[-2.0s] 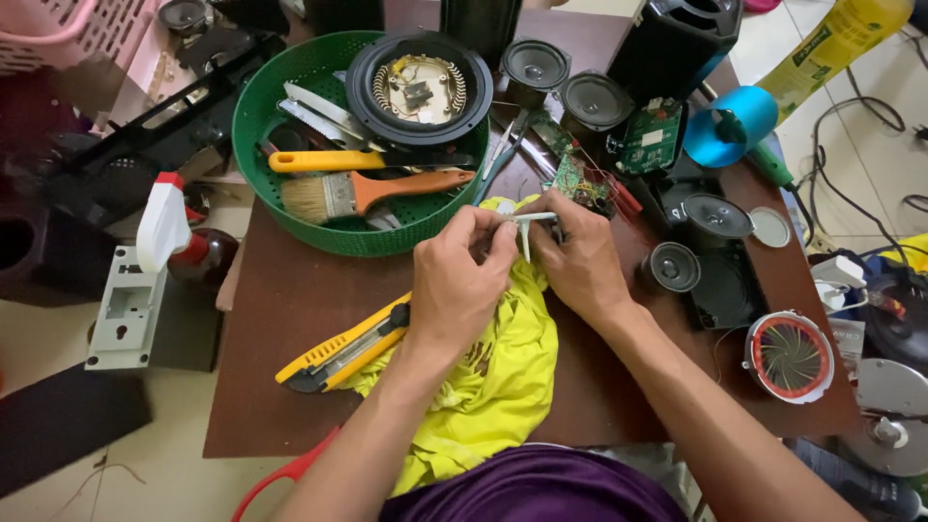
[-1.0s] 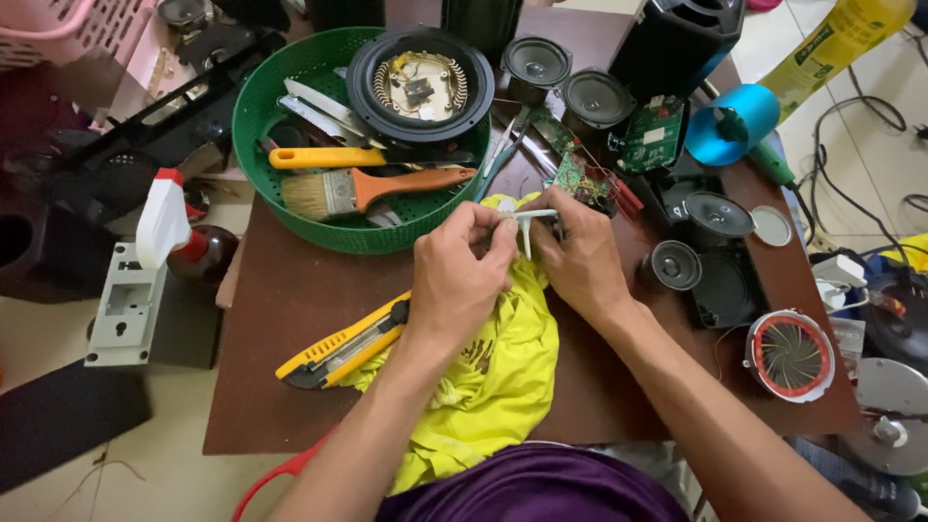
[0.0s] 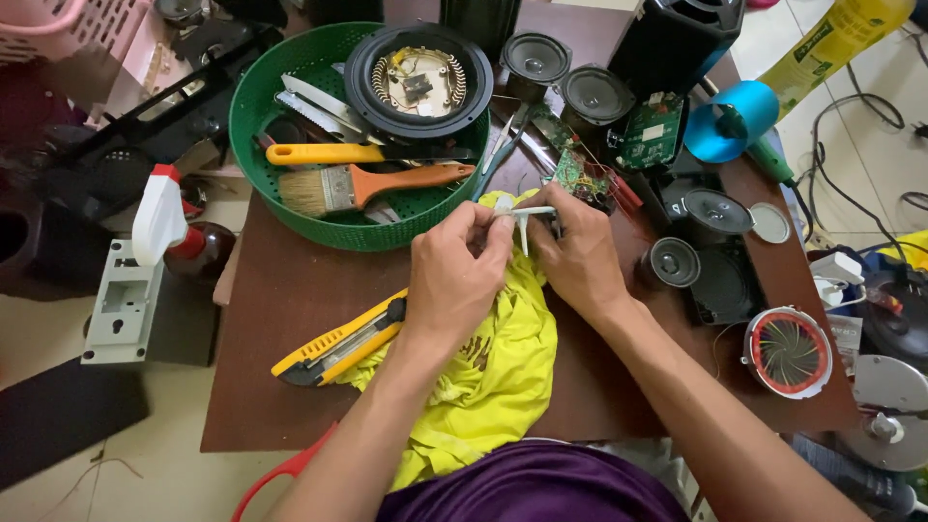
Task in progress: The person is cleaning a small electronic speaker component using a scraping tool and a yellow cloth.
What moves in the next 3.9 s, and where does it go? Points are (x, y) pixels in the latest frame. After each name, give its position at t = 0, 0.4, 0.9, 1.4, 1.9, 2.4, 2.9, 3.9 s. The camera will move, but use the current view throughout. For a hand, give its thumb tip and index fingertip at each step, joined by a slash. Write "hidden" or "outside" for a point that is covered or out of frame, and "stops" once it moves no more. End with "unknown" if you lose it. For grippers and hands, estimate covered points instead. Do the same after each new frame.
white T-shaped plastic component: (522, 218) (522, 218) (522, 216) (523, 218) (522, 214) (517, 200) stops
left hand: (504, 223)/(504, 233) (508, 222)/(507, 234) (505, 218)/(505, 228) (510, 226)/(503, 238) (509, 219)/(506, 224) (504, 201)/(504, 210) (523, 228)/(523, 233) (502, 206)/(501, 217)

